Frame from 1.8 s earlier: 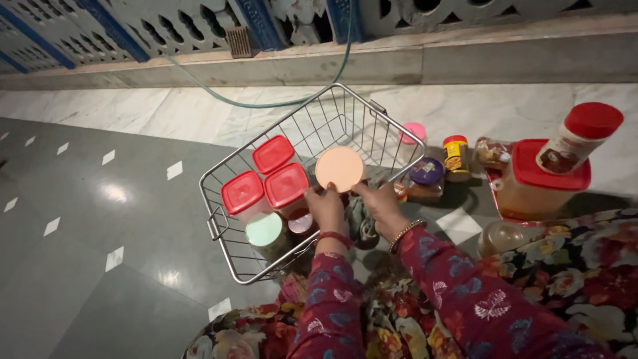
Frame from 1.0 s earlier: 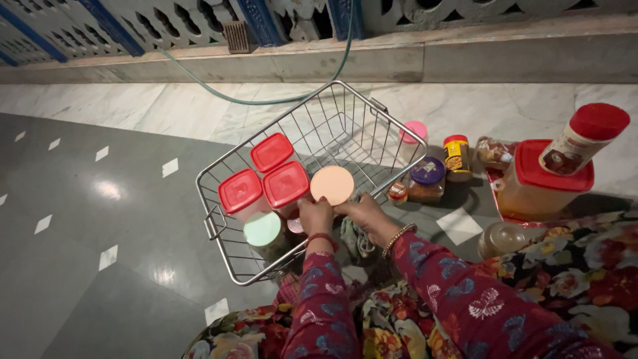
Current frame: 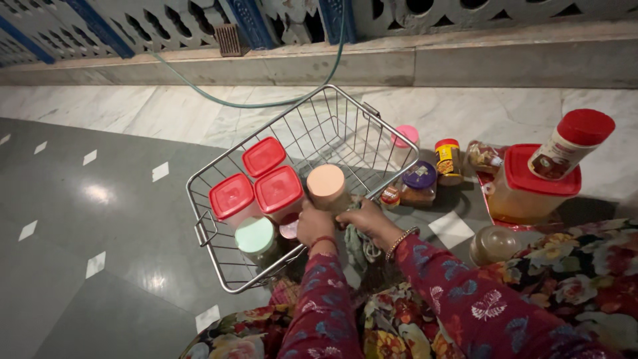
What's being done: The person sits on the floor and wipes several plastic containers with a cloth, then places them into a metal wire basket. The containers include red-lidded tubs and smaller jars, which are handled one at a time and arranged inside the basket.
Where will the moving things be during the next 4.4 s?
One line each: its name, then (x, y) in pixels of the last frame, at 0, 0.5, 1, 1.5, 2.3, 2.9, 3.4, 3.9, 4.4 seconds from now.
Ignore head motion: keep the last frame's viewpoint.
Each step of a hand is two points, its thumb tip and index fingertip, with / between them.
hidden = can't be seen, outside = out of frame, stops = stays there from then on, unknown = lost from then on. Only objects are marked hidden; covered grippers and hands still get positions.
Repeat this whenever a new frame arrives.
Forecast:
metal wire basket: (301, 184) (301, 184) (304, 181) (293, 185) (285, 188) (273, 190) (272, 188) (270, 190) (264, 196)
peach-lidded round jar: (328, 187) (328, 189) (290, 223) stops
grey-green cloth: (361, 240) (361, 238) (378, 227) (377, 226) (404, 219) (408, 218) (405, 212) (406, 203) (357, 192)
left hand: (323, 211)/(309, 204) (346, 214)/(339, 203) (361, 204)/(361, 198) (330, 210)/(321, 214) (372, 205)/(371, 206) (361, 200)/(352, 214) (390, 202)/(376, 186) (390, 198)/(356, 179) (361, 207)/(353, 206)
right hand: (339, 216)/(338, 204) (345, 216)/(357, 198) (364, 199)/(369, 189) (359, 202)/(359, 197) (394, 192)/(402, 189) (393, 195)/(403, 190) (400, 182)/(409, 190) (422, 166)/(419, 170) (357, 200)/(358, 184)

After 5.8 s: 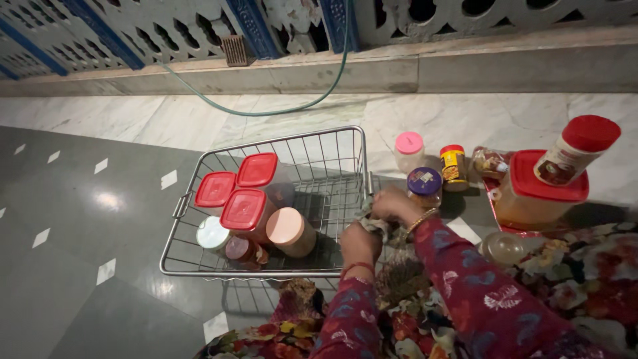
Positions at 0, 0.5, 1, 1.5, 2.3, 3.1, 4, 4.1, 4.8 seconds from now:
grey-green cloth: (377, 219) (375, 170) (371, 188) (385, 198) (389, 201) (382, 176) (371, 170) (374, 181) (384, 166)
left hand: (377, 227)/(362, 223) (384, 228)/(364, 203) (386, 229)/(369, 205) (383, 228)/(366, 204) (384, 229)/(369, 201) (378, 203)/(373, 189) (378, 198)/(377, 192) (376, 201)/(376, 192) (382, 201)/(379, 198)
right hand: (375, 220)/(380, 211) (380, 173)/(382, 165) (371, 190)/(373, 187) (393, 185)/(393, 186) (394, 190)/(390, 189) (400, 171)/(391, 173) (382, 165)/(380, 158) (376, 170)/(380, 169) (397, 157)/(396, 148)

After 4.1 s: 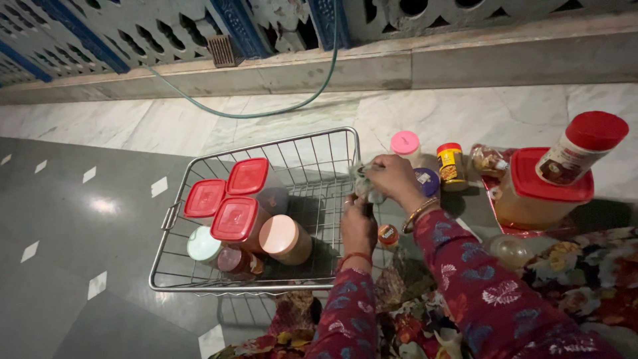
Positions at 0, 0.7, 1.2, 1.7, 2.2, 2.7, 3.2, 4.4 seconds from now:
grey-green cloth: (366, 183) (375, 168) (370, 185) (382, 137) (371, 182) (397, 188) (414, 186) (412, 189)
purple-lidded jar: (428, 183) (428, 183) (428, 183) (428, 183) (428, 183) (428, 183) (418, 184) (414, 189)
left hand: (368, 204)/(368, 195) (374, 204)/(372, 201) (373, 206)/(372, 198) (373, 211)/(378, 204) (369, 212)/(376, 203) (370, 208)/(371, 185) (384, 198)/(389, 185) (401, 217)/(393, 199)
right hand: (368, 172)/(371, 171) (388, 158)/(387, 149) (375, 196)/(380, 195) (374, 164)/(374, 141) (378, 191)/(377, 184) (393, 183)/(406, 178) (413, 191)/(432, 183) (415, 193)/(429, 198)

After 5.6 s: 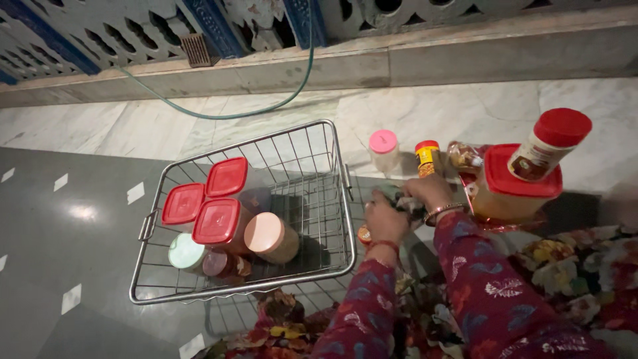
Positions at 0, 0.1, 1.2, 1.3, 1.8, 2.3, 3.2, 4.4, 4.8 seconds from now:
grey-green cloth: (401, 198) (403, 197) (349, 193) (347, 196) (338, 192) (305, 211) (283, 219) (288, 224) (303, 213)
purple-lidded jar: (407, 205) (408, 205) (346, 226) (342, 229) (325, 228) (289, 243) (245, 236) (252, 238) (248, 243)
left hand: (403, 209)/(378, 192) (402, 204)/(376, 189) (356, 221)/(323, 200) (352, 225)/(318, 205) (338, 219)/(303, 206) (302, 232)/(268, 219) (262, 218)/(228, 221) (262, 225)/(252, 215) (285, 215)/(277, 211)
right hand: (410, 191)/(419, 190) (405, 183)/(414, 178) (357, 182)/(375, 185) (348, 182)/(358, 188) (340, 188)/(344, 191) (309, 211)/(308, 212) (283, 224)/(283, 217) (290, 229)/(292, 218) (303, 214)/(303, 210)

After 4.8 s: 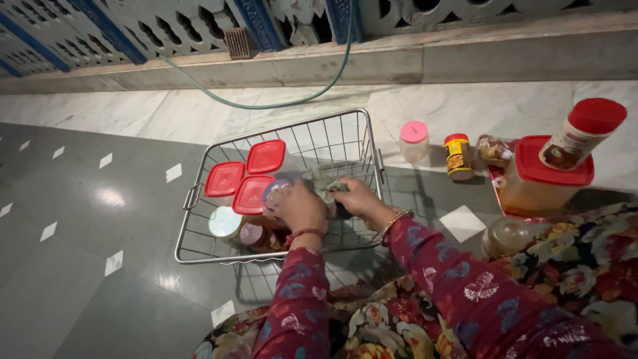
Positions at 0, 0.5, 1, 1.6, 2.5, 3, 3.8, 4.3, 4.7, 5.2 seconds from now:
metal wire basket: (283, 189) (283, 189) (283, 189) (278, 187) (277, 184) (285, 178) stops
grey-green cloth: (328, 192) (369, 183) (388, 200) hidden hidden hidden hidden (385, 246) (378, 239) (381, 205)
purple-lidded jar: (285, 202) (284, 179) stops
tiny yellow bottle with red cap: (391, 220) (391, 220) (391, 220) hidden hidden hidden (376, 225) (368, 219) (360, 213) (348, 204)
left hand: (312, 192)/(304, 188) (367, 187)/(363, 181) (380, 199)/(372, 193) (377, 216)/(378, 205) (383, 212)/(371, 190) (400, 206)/(390, 207) (343, 209)/(339, 211) (351, 207)/(349, 210) (357, 200)/(345, 197) (319, 209)/(318, 209)
right hand: (328, 193)/(328, 190) (365, 174)/(363, 176) (373, 184)/(384, 187) (380, 203)/(382, 203) (374, 224)/(376, 217) (378, 226)/(379, 214) (374, 236)/(382, 221) (380, 248)/(381, 226) (375, 254)/(370, 233) (361, 204)/(354, 187)

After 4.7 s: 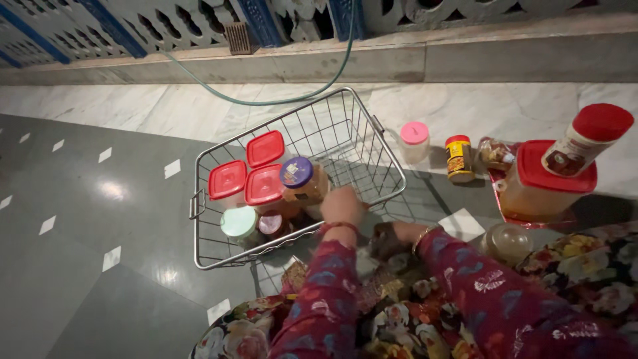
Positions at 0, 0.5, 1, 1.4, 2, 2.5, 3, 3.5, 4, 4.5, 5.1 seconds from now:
metal wire basket: (295, 181) (295, 182) (299, 178) (299, 176) (306, 177) (315, 175) stops
grey-green cloth: (385, 244) (390, 211) (374, 193) (366, 191) (353, 193) (356, 199) (327, 207) (325, 209) (337, 184) (347, 166) (347, 166)
purple-lidded jar: (302, 181) (302, 181) (302, 181) (302, 181) (302, 181) (302, 181) (302, 181) (302, 181) (302, 181) (342, 152) (339, 162)
tiny yellow bottle with red cap: (370, 220) (359, 211) (351, 189) (344, 184) (334, 186) (333, 187) (325, 198) (319, 203) (313, 209) (307, 214) (307, 214)
left hand: (364, 204)/(351, 201) (324, 213)/(323, 212) (344, 203)/(340, 198) (337, 214)/(325, 210) (358, 203)/(350, 201) (362, 212)/(363, 206) (318, 211)/(307, 212) (313, 204)/(304, 204) (317, 191)/(298, 190) (345, 179)/(327, 157) (341, 172)/(335, 168)
right hand: (381, 261)/(376, 239) (370, 210)/(361, 191) (360, 187)/(351, 175) (351, 183)/(348, 171) (340, 188)/(342, 168) (341, 189)/(343, 169) (327, 216)/(332, 190) (327, 213)/(322, 200) (331, 189)/(337, 177) (350, 177)/(361, 138) (349, 178)/(358, 150)

